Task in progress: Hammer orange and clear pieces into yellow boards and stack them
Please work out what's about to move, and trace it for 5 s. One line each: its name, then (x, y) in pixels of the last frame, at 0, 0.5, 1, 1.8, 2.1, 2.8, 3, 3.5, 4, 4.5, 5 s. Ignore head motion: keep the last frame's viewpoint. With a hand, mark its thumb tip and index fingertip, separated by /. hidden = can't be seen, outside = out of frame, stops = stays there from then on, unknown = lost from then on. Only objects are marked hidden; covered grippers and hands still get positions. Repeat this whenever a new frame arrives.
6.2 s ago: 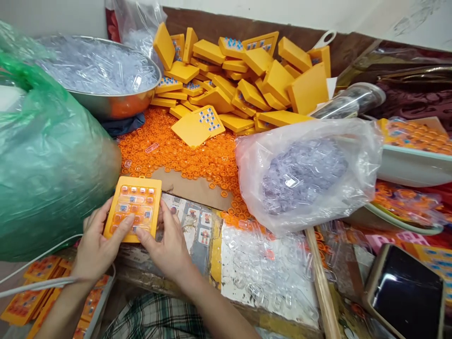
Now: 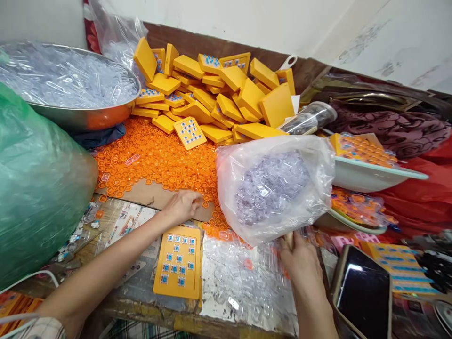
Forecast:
hammer with wooden handle: (292, 256) (314, 290) (221, 274) (243, 276) (247, 285) (220, 273) (215, 273) (243, 279) (226, 270) (205, 270) (209, 270)
small orange cap: hidden (190, 222) (190, 236) (193, 241) stops
left hand: (197, 202)/(202, 203) (192, 222)/(199, 210) (196, 242)/(200, 216) (205, 211)/(211, 210) (205, 208)/(210, 210) (185, 241)/(191, 228) (185, 240)/(190, 222) (202, 222)/(209, 226) (184, 207)/(190, 209) (177, 238)/(185, 215) (169, 211)/(173, 200)
right hand: (281, 234)/(288, 228) (285, 272)/(287, 265) (216, 281)/(211, 252) (234, 279)/(236, 251) (236, 284)/(244, 258) (212, 277)/(208, 249) (214, 277)/(208, 249) (232, 277)/(240, 253) (217, 269)/(221, 244) (202, 272)/(196, 244) (205, 273)/(200, 244)

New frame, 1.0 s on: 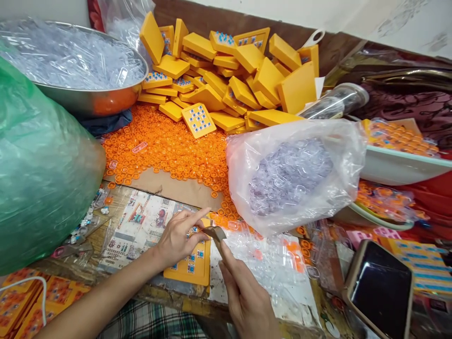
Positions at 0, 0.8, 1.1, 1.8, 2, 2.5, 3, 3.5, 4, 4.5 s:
hammer with wooden handle: (232, 264) (254, 266) (259, 275) (232, 262) (226, 263) (255, 270) (237, 260) (216, 259) (220, 259) (231, 264)
left hand: (206, 231)/(211, 206) (215, 201)/(221, 201) (215, 198)/(220, 200) (195, 230)/(201, 217) (195, 229)/(200, 211) (211, 212)/(219, 217) (193, 197)/(199, 198) (187, 227)/(195, 204) (178, 200)/(182, 189) (178, 186)/(181, 189)
right hand: (227, 270)/(223, 241) (246, 269)/(249, 242) (248, 274)/(257, 249) (223, 266)/(220, 238) (225, 266)/(220, 238) (244, 267)/(253, 244) (228, 258)/(234, 234) (213, 261)/(208, 233) (216, 262)/(211, 233) (221, 265)/(224, 240)

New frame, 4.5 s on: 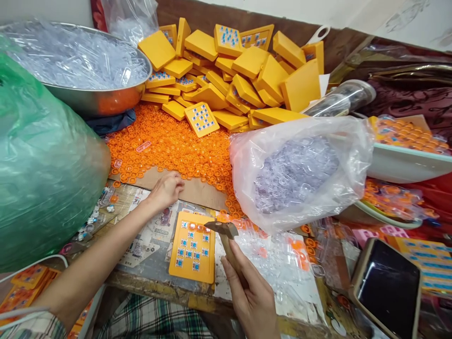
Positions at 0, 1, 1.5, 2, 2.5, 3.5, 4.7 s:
hammer with wooden handle: (235, 262) (226, 258) (239, 262) (244, 282) (234, 274) (241, 284) (225, 285)
left hand: (181, 185)/(184, 188) (184, 207)/(187, 196) (190, 191)/(194, 192) (209, 241)/(219, 223) (212, 242)/(215, 219) (194, 240)/(204, 225) (187, 243)/(202, 222)
right hand: (226, 263)/(229, 238) (219, 256)/(217, 230) (231, 261)/(237, 238) (234, 280)/(236, 253) (232, 279)/(227, 250) (232, 288)/(233, 259) (224, 289)/(216, 256)

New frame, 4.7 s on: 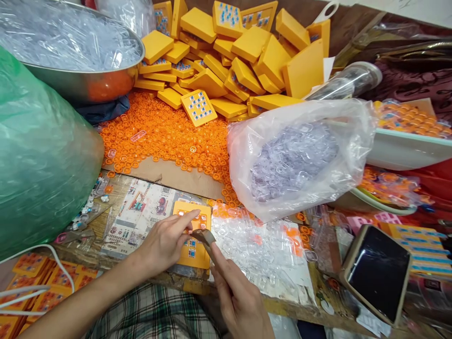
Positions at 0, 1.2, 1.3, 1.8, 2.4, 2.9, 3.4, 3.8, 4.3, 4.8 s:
hammer with wooden handle: (220, 269) (238, 271) (240, 270) (227, 277) (215, 279) (221, 284) (238, 281) (237, 281) (238, 286) (236, 297)
left hand: (184, 231)/(199, 210) (187, 173)/(191, 174) (188, 177)/(191, 178) (184, 243)/(195, 224) (184, 245)/(193, 217) (186, 238)/(192, 216) (213, 204)/(220, 209) (204, 191)/(210, 197) (198, 217)/(209, 203) (194, 250)/(206, 228)
right hand: (220, 273)/(212, 242) (231, 271)/(235, 247) (231, 270)/(236, 247) (221, 278)/(220, 251) (216, 286)/(209, 255) (217, 287)/(213, 257) (226, 281)/(234, 256) (224, 281)/(232, 256) (227, 289)/(235, 265) (230, 300)/(227, 274)

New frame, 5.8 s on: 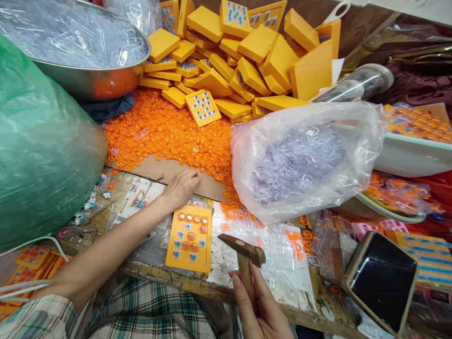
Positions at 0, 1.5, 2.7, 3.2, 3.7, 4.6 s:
hammer with wooden handle: (247, 284) (271, 289) (205, 297) (196, 292) (279, 303) (228, 283)
left hand: (195, 179)/(199, 185) (223, 229)/(224, 233) (171, 257)/(180, 234) (171, 254)/(176, 230) (233, 278)/(230, 279) (179, 235)/(191, 216)
right hand: (236, 283)/(244, 260) (255, 275)/(283, 260) (208, 301)/(203, 273) (204, 301)/(196, 268) (261, 288)/(292, 272) (222, 284)/(223, 259)

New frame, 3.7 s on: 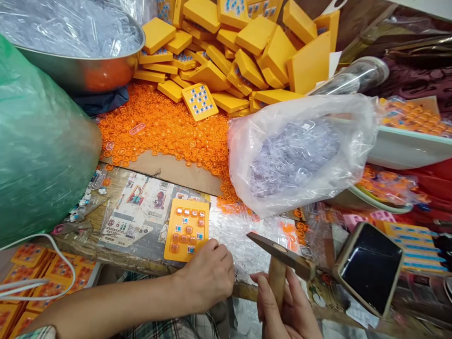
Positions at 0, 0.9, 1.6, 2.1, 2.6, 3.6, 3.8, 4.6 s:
hammer with wooden handle: (275, 292) (225, 274) (197, 255) (197, 260) (309, 272) (302, 248) stops
left hand: (231, 270)/(228, 271) (177, 229)/(189, 211) (173, 227)/(185, 208) (172, 226)/(184, 204) (175, 237)/(173, 200) (173, 220)/(171, 197) (177, 217)/(172, 196) (185, 217)/(184, 194)
right hand: (258, 279)/(287, 263) (220, 276)/(221, 252) (206, 265)/(200, 236) (206, 267)/(195, 238) (296, 221)/(314, 209) (261, 229)/(257, 220) (207, 233)/(206, 222) (194, 221)/(187, 218)

